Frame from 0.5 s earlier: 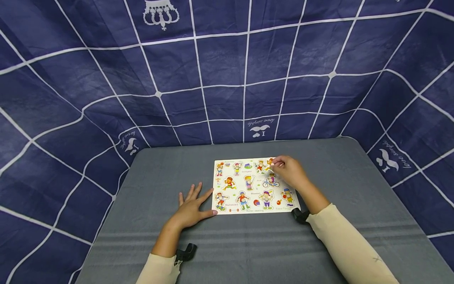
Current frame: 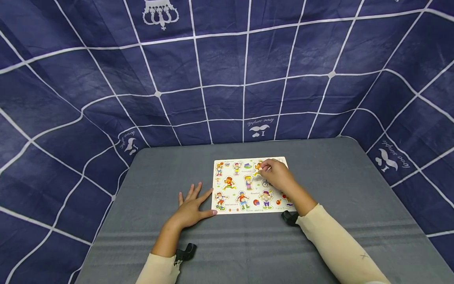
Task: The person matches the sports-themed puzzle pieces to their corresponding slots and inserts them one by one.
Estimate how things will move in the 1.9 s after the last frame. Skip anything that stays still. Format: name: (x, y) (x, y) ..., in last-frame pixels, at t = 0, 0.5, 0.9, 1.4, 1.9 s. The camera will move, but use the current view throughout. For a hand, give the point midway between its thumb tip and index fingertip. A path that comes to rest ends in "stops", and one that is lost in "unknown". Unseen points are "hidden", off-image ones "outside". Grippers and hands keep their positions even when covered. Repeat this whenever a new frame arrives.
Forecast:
running child puzzle piece: (259, 169) (245, 175) (235, 179) (229, 182) (229, 183)
right hand: (258, 172) (244, 177) (234, 181) (229, 184) (227, 185)

